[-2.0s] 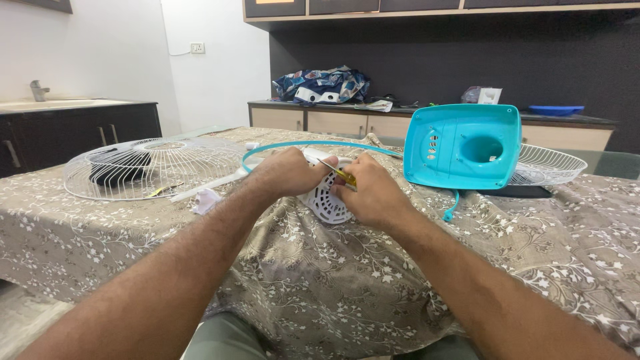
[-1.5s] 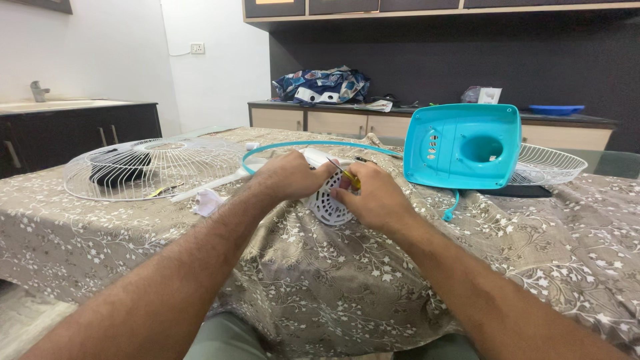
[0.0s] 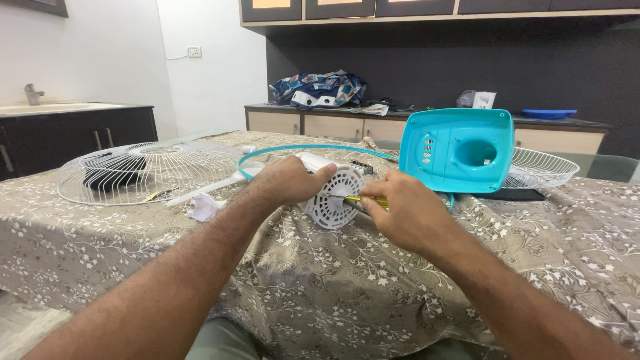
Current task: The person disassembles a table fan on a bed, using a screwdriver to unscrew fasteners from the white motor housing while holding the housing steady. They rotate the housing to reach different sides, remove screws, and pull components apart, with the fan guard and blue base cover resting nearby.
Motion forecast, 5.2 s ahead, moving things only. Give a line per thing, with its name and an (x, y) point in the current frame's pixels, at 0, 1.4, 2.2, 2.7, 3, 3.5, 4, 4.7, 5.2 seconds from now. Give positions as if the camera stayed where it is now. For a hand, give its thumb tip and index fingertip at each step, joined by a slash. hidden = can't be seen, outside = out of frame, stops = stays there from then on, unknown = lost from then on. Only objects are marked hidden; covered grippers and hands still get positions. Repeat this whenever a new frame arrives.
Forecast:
yellow-handled screwdriver: (362, 200) (356, 204) (351, 202) (352, 204) (353, 204) (353, 205) (346, 202) stops
left hand: (333, 168)/(306, 192) (333, 169)/(307, 192) (333, 173)/(302, 188) (334, 212)/(306, 209) (323, 216)/(306, 205) stops
right hand: (367, 206)/(365, 195) (357, 211)/(369, 197) (354, 204)/(365, 202) (352, 213)/(364, 204) (352, 213)/(367, 208) (348, 203)/(362, 205) (349, 203)/(363, 204) (349, 211)/(359, 210) (344, 211)/(350, 204)

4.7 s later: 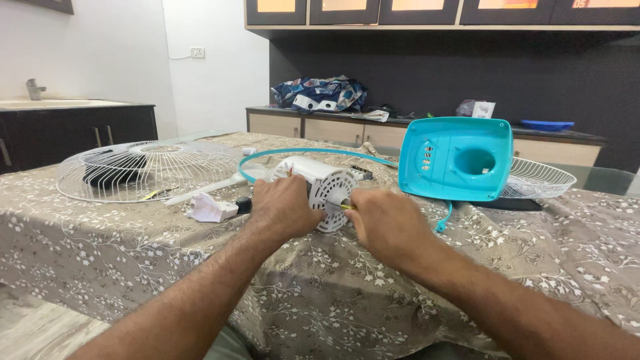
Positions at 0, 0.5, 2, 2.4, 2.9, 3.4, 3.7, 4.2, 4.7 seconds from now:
white fan motor housing: (320, 190) (319, 188) (317, 189) (318, 190) (315, 189) (317, 190) (316, 189) (312, 190) (316, 169)
yellow-handled screwdriver: (346, 207) (344, 205) (343, 207) (342, 208) (347, 210) (343, 210) (351, 178) (399, 186) (387, 164)
left hand: (319, 219)/(305, 212) (320, 219)/(302, 209) (319, 220)/(302, 214) (319, 221)/(300, 214) (318, 221)/(302, 216) (319, 220)/(300, 212) (321, 217)/(300, 208) (290, 207)/(297, 210) (304, 190)/(304, 192)
right hand: (350, 215)/(359, 214) (344, 214)/(351, 208) (349, 213)/(358, 213) (346, 212)/(354, 215) (349, 220)/(361, 215) (345, 218)/(359, 220) (360, 182)/(368, 196) (392, 191)/(400, 189) (382, 175)/(381, 173)

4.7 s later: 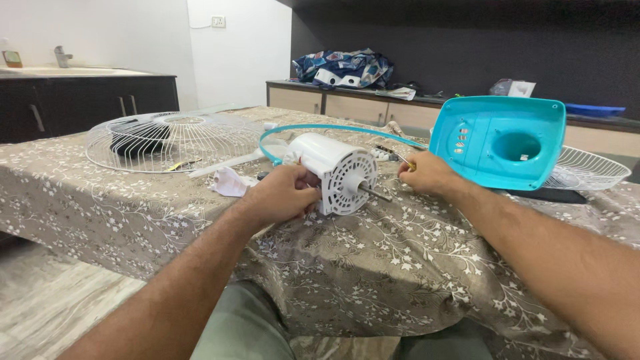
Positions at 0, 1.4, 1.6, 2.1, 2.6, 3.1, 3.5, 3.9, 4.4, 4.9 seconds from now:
white fan motor housing: (333, 173) (313, 160) (317, 157) (325, 116) (313, 123) (301, 113) (314, 125) (325, 142) (334, 154) (335, 151)
yellow-handled screwdriver: (409, 165) (418, 151) (415, 155) (414, 158) (424, 163) (419, 167) (418, 172) (337, 189) (291, 192) hidden
left hand: (319, 196)/(319, 197) (293, 176)/(286, 179) (294, 172)/(287, 173) (304, 126)/(303, 134) (293, 132)/(287, 136) (277, 121)/(280, 127) (295, 132)/(297, 138) (307, 143)/(305, 152) (315, 154)/(314, 162) (314, 151)/(314, 160)
right hand: (403, 178)/(402, 175) (402, 157)/(401, 162) (404, 164)/(402, 159) (403, 170)/(404, 165) (412, 170)/(415, 162) (409, 175)/(410, 167) (406, 175)/(408, 168) (328, 193)/(325, 190) (297, 191)/(293, 192) (304, 188)/(301, 182)

